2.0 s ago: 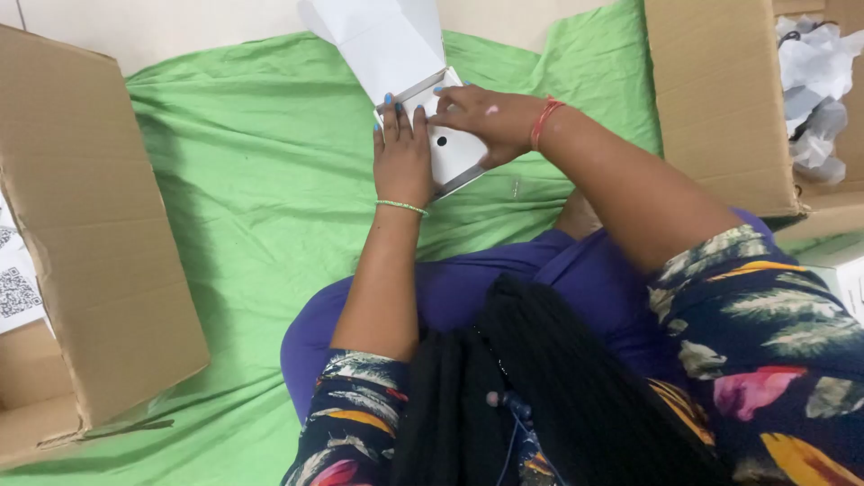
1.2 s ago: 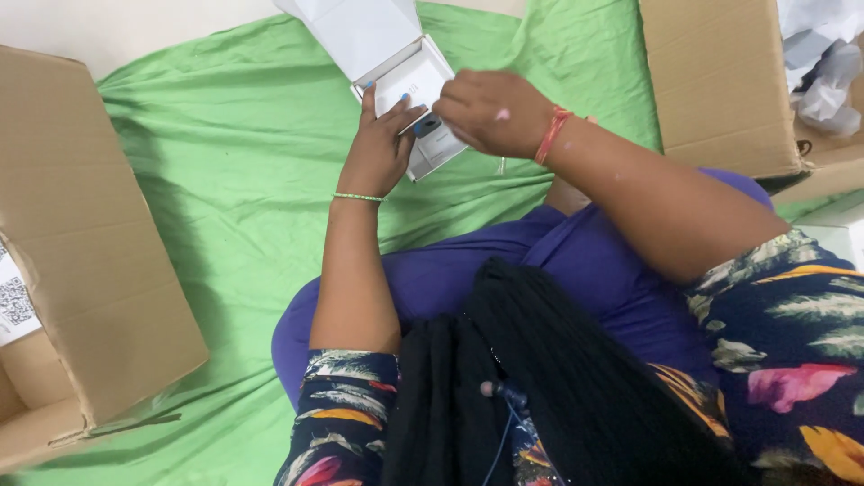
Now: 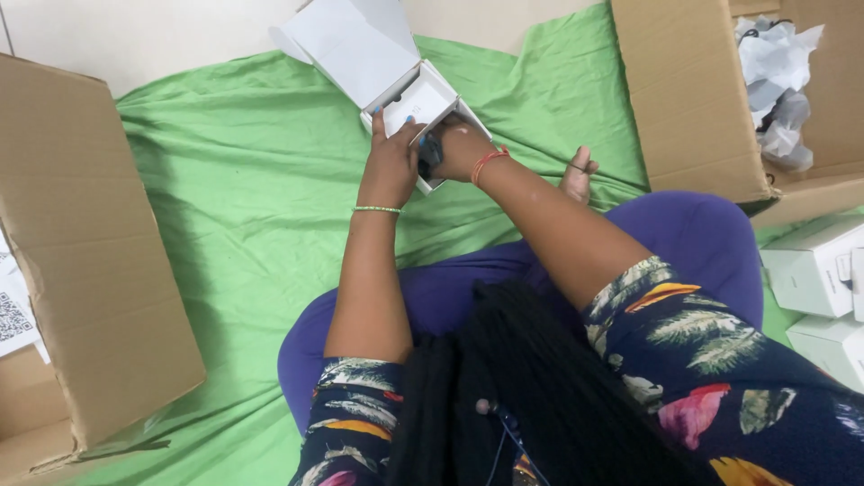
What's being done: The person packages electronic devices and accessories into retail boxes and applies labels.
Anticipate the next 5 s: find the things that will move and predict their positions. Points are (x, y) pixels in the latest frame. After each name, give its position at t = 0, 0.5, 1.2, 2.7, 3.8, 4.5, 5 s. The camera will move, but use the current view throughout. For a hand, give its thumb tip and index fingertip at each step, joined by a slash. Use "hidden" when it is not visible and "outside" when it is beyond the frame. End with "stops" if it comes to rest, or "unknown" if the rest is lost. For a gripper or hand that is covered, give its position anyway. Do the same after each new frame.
white retail box with QR picture: (421, 119) (419, 120) (418, 113) (374, 126) (400, 141) (404, 131) (409, 127)
black cable in translucent wrapper: (428, 151) (426, 152) (506, 78) hidden hidden hidden hidden
left hand: (415, 143)/(425, 126) (414, 144)/(424, 128) (437, 183)/(426, 123) (373, 171)/(313, 124) (374, 159)/(321, 123) (387, 179)/(332, 112) (390, 166)/(324, 95)
right hand: (431, 174)/(426, 125) (424, 163)/(430, 131) (499, 102)/(513, 64) (396, 178)/(392, 166) (374, 3)/(390, 38) (446, 129)/(430, 64) (439, 118)/(421, 47)

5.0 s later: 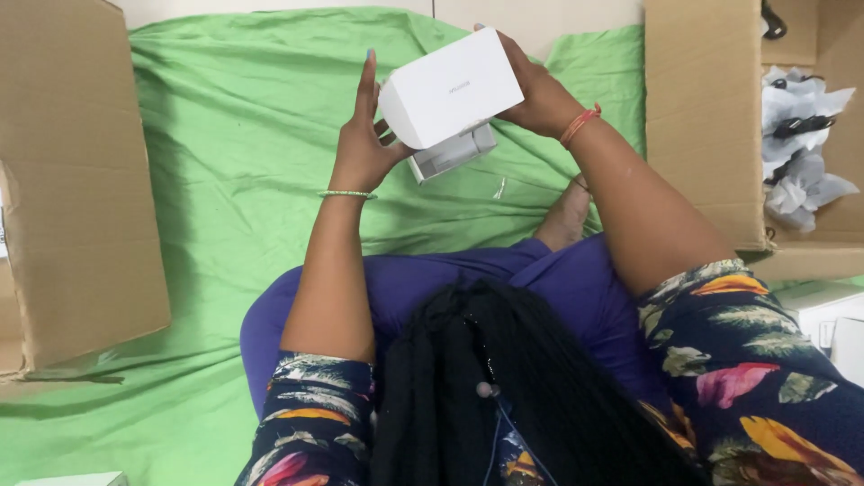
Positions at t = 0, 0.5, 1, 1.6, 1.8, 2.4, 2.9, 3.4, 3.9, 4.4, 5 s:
white retail box with QR picture: (450, 108) (458, 115) (448, 136) (453, 106) (441, 99) (445, 115) (427, 119) (431, 111) (447, 116) (452, 123) (424, 134)
left hand: (421, 146)/(367, 57) (430, 142)/(407, 73) (402, 158)/(389, 81) (410, 121)/(386, 37) (402, 115)/(379, 34) (397, 135)/(387, 58) (390, 201)/(381, 87) (362, 102)/(362, 79) (391, 100)/(398, 72) (402, 110)/(406, 93) (418, 156)/(374, 90)
right hand: (480, 104)/(481, 25) (496, 119)/(486, 55) (500, 157)/(468, 73) (493, 101)/(495, 55) (492, 103)/(500, 67) (489, 123)/(464, 64) (493, 180)/(447, 66) (497, 113)/(470, 59) (509, 139)/(481, 102) (506, 131)/(481, 74) (438, 163)/(436, 85)

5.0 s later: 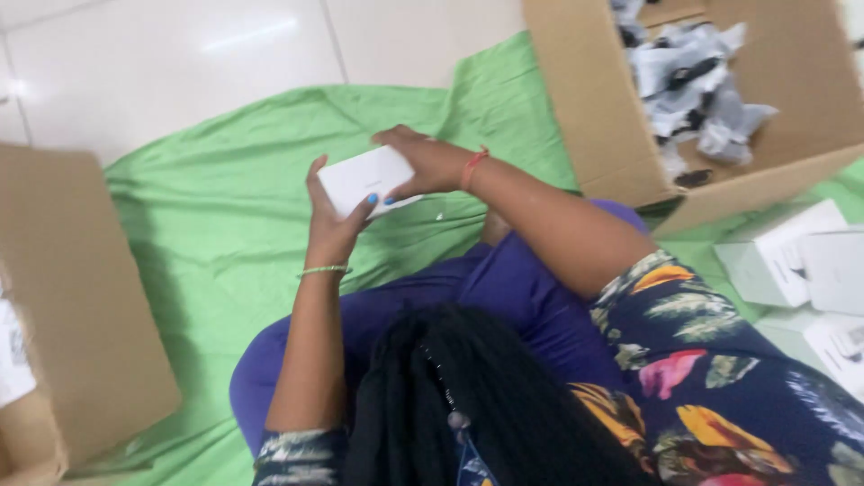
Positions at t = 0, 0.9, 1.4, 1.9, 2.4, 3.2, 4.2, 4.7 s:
white retail box with QR picture: (367, 182) outside hidden hidden hidden hidden hidden hidden
white retail box with QR picture: outside outside outside outside outside outside (353, 166) (394, 166)
white retail box with QR picture: hidden hidden outside outside outside (224, 446) stops
left hand: (372, 201)/(320, 157) (733, 229)/(772, 168) (147, 277)/(97, 263) outside outside outside (375, 176)/(351, 124) (387, 214)/(387, 171)
right hand: (391, 202)/(371, 138) (792, 244)/(863, 219) (220, 323)/(171, 302) outside outside (224, 482)/(200, 438) (384, 183)/(374, 187) (417, 181)/(409, 185)

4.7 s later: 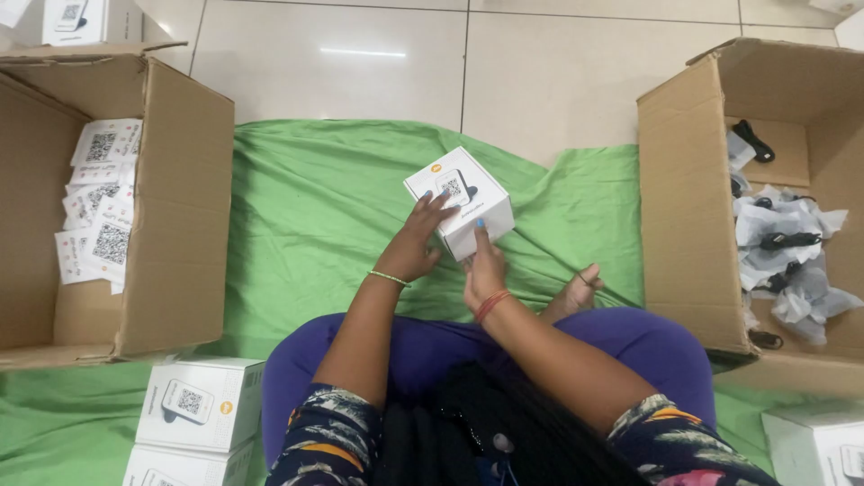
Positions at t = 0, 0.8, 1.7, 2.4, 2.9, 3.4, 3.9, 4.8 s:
left hand: (439, 247)/(456, 210) (465, 205)/(463, 197) (465, 197)/(455, 191) (465, 207)/(456, 181) (465, 213)/(462, 182) (461, 218)/(465, 187) (427, 237)/(440, 184) (444, 229)/(412, 202)
right hand: (478, 227)/(467, 226) (472, 258)/(466, 229) (470, 225)/(458, 207) (440, 206)/(439, 184) (436, 221)/(439, 189) (503, 235)/(493, 217) (723, 203)/(794, 159) (488, 213)/(522, 188)

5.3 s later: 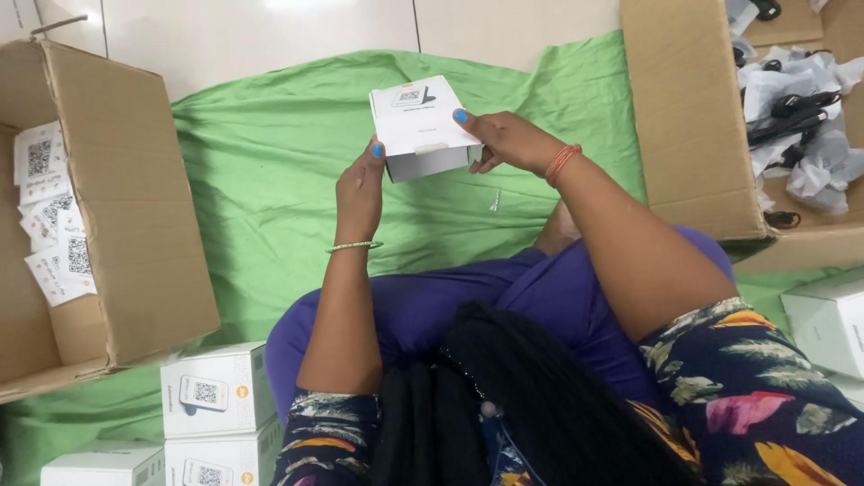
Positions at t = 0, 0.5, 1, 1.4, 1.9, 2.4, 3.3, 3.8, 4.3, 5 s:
white retail box with QR picture: (423, 128) (419, 152) (416, 147) (421, 150) (424, 156) (423, 157) outside hidden hidden hidden
white retail box with QR picture: (216, 392) (216, 392) (216, 392) (216, 392) (216, 392) (216, 392) (216, 392) (216, 392) (216, 392) (211, 443)
left hand: (378, 147)/(378, 136) (367, 136)/(365, 186) (368, 138)/(370, 158) (374, 142)/(375, 152) (397, 168)/(362, 131) (402, 197)/(385, 136) outside (717, 132)/(734, 51) (122, 477)/outside (301, 454)/(206, 451)
right hand: (460, 112)/(465, 147) (459, 120)/(472, 149) (456, 110)/(460, 99) (459, 120)/(454, 114) (467, 163)/(439, 119) (477, 189)/(436, 150) outside (775, 195)/(830, 155) (160, 456)/(133, 435) (210, 419)/(220, 367)

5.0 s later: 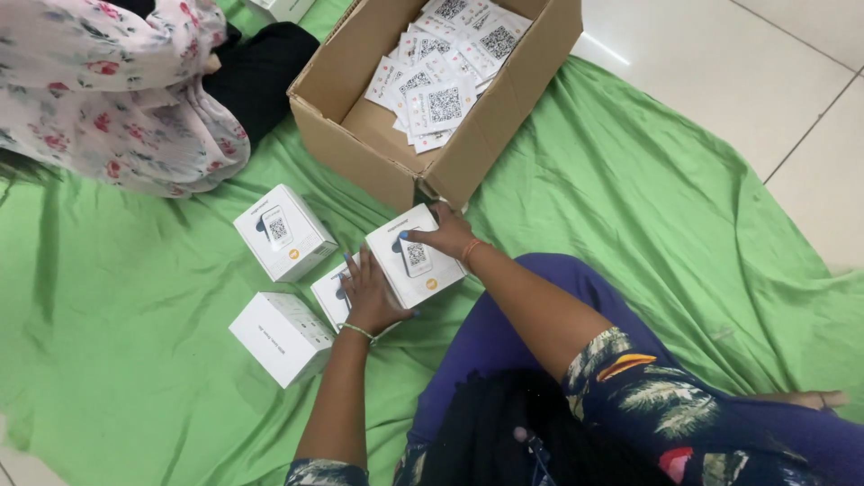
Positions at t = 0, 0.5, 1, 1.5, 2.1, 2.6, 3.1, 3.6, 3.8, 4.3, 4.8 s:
white retail box with QR picture: (416, 255) (557, 165) (758, 244) (746, 224) (777, 217) (788, 230) (793, 220) (788, 218) (787, 220) (782, 219) (780, 225)
left hand: (414, 321)/(368, 254) (493, 237)/(511, 129) (735, 233)/(746, 191) (673, 281)/(730, 237) (739, 231)/(738, 209) (775, 206)/(753, 200) (746, 232)/(780, 216) (743, 230)/(777, 216) (747, 226)/(777, 217) (734, 219)/(772, 213) (709, 243)/(763, 214)
right hand: (403, 240)/(426, 216) (575, 167)/(566, 138) (737, 262)/(716, 255) (723, 253)/(703, 257) (756, 269)/(757, 238) (717, 277)/(725, 254) (684, 227)/(697, 208) (678, 221)/(701, 205) (676, 228)/(694, 213) (680, 223)/(687, 197) (766, 293)/(740, 267)

